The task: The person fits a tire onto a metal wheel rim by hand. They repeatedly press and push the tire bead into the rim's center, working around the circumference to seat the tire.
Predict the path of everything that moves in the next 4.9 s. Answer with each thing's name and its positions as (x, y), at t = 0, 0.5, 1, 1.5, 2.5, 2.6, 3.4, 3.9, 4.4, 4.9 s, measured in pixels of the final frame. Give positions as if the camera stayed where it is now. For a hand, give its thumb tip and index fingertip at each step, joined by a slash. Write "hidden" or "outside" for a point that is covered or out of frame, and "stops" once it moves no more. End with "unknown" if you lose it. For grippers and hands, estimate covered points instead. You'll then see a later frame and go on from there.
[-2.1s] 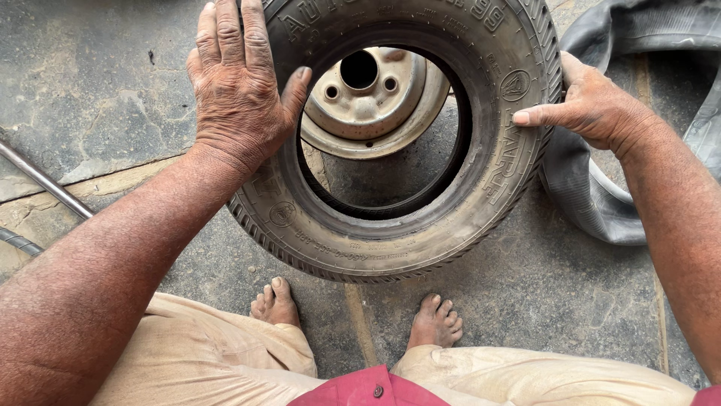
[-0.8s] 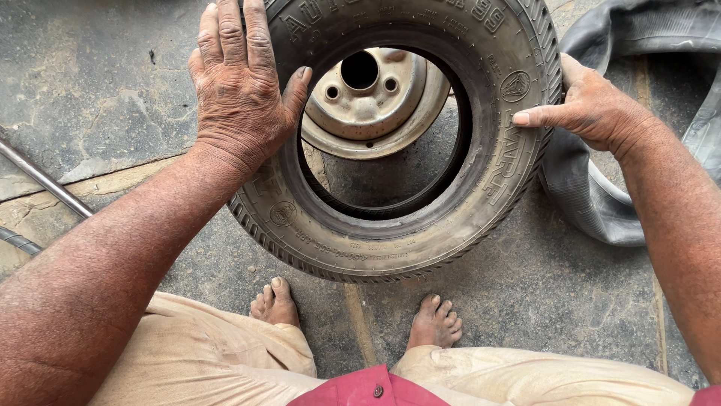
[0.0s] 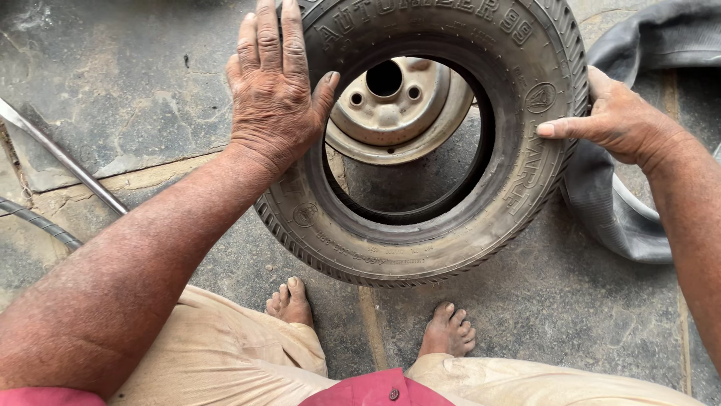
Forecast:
left hand: (334, 80)/(288, 11) (330, 80)/(285, 9) (330, 82)/(284, 16) (327, 83)/(280, 24) (331, 88)/(286, 17) stops
right hand: (541, 134)/(555, 77) (540, 136)/(556, 79) (561, 109)/(577, 75) (326, 203)/(335, 175) (314, 216)/(304, 209) stops

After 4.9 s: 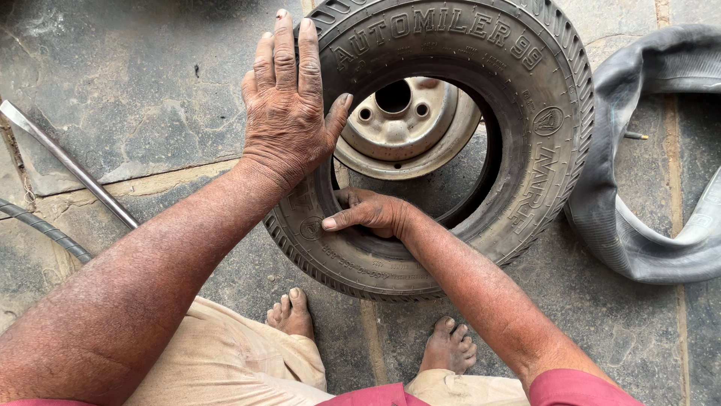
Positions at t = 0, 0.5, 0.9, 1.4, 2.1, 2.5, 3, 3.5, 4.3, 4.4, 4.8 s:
right hand: (326, 224)/(314, 214) (328, 224)/(315, 213) (327, 225)/(314, 214) (327, 226)/(316, 214) (327, 225)/(314, 216) (321, 213)/(306, 198) (393, 95)/(374, 85) (470, 59)/(441, 49) (512, 74)/(495, 45) (512, 74)/(494, 44) (513, 72)/(491, 40)

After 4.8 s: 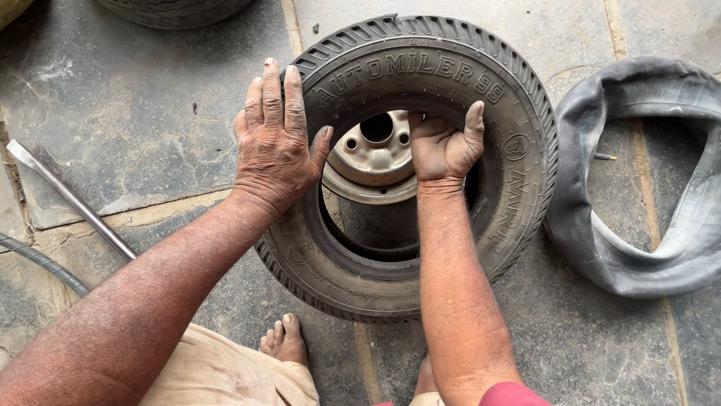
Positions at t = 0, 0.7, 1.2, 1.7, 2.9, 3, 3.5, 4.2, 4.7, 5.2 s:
black rubber tire: (402, 171) (404, 171) (401, 173) (398, 173) (397, 182) (397, 182) (398, 185) (404, 155) stops
left hand: (327, 134)/(290, 73) (326, 133)/(289, 74) (327, 130)/(290, 72) (329, 131)/(293, 71) (343, 151)/(305, 71) (342, 155)/(305, 71) (339, 150)/(301, 68) (339, 144)/(289, 66) (340, 142)/(292, 59) (340, 139)/(294, 57)
right hand: (481, 104)/(461, 76) (323, 156)/(297, 159) (323, 156)/(309, 177) (442, 263)/(438, 228) (407, 272)/(430, 254) (406, 272)/(431, 256) (407, 272)/(440, 261) (433, 218)/(449, 216) stops

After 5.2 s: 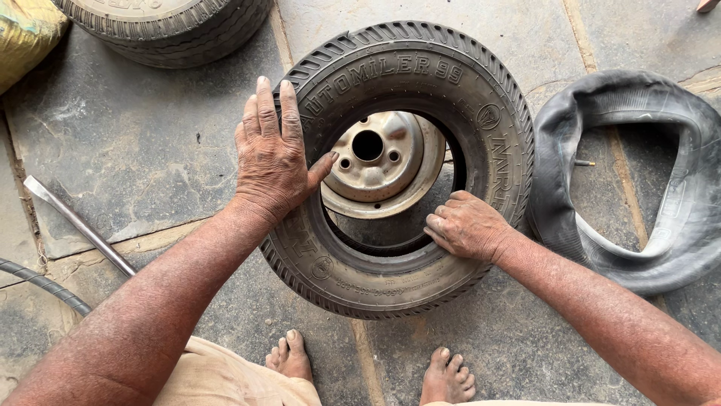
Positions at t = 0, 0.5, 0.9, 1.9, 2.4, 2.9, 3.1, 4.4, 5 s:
left hand: (333, 158)/(286, 86) (332, 160)/(283, 88) (333, 160)/(282, 89) (335, 160)/(285, 90) (334, 160)/(286, 90) (334, 161)/(287, 89) (334, 162)/(288, 90) (337, 161)/(338, 112) (340, 164)/(342, 114)
right hand: (428, 232)/(440, 228) (426, 232)/(439, 229) (424, 232)/(436, 229) (426, 232)/(434, 227) (427, 233)/(438, 229) (427, 232)/(439, 229) (426, 233)/(439, 229) (429, 230)/(440, 224) (444, 215)/(446, 175)

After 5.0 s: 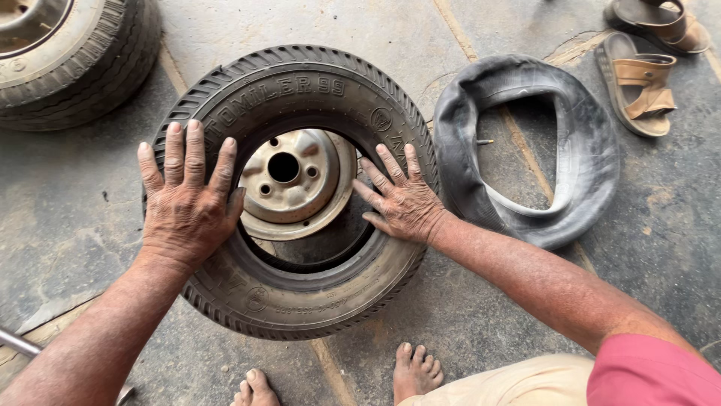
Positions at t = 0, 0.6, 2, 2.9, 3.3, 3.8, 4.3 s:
black rubber tire: (293, 194) (320, 186) (302, 200) (323, 190) (308, 194) (296, 199) (313, 188)
left hand: (244, 194)/(231, 145) (389, 405)/(382, 360) (376, 349)/(386, 348) (396, 336)/(403, 327) (443, 369)/(453, 363) outside unknown
right hand: (363, 220)/(355, 182) (361, 220)/(357, 189) (359, 221)/(359, 192) (376, 218)/(375, 189) (374, 220)/(374, 192) (365, 222)/(365, 194) (371, 220)/(372, 192)

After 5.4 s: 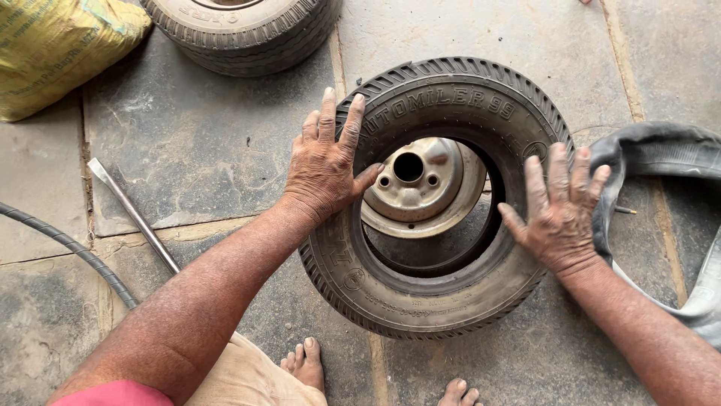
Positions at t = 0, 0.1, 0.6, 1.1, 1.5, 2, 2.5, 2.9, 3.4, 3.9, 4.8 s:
black rubber tire: (435, 201) (435, 201) (437, 197) (436, 201) (432, 209) (443, 214) (439, 218) (434, 209) (439, 211) (438, 204) (468, 235)
left hand: (381, 171)/(358, 100) (381, 171)/(357, 99) (379, 169)/(356, 98) (360, 120)/(337, 111) (337, 104)/(343, 119) (335, 108)/(330, 141) (334, 114)/(324, 147) (334, 112)/(326, 142) (334, 109)/(332, 138) (336, 110)/(329, 130) (302, 245)/(317, 219)
right hand: (501, 211)/(530, 164) (502, 210)/(537, 158) (494, 209)/(529, 153) (500, 209)/(535, 153) (434, 160)/(486, 111) (332, 197)/(343, 142) (431, 142)/(465, 102) (427, 135)/(468, 99) (335, 199)/(352, 144) (378, 235)/(375, 192) (588, 337)/(590, 295)

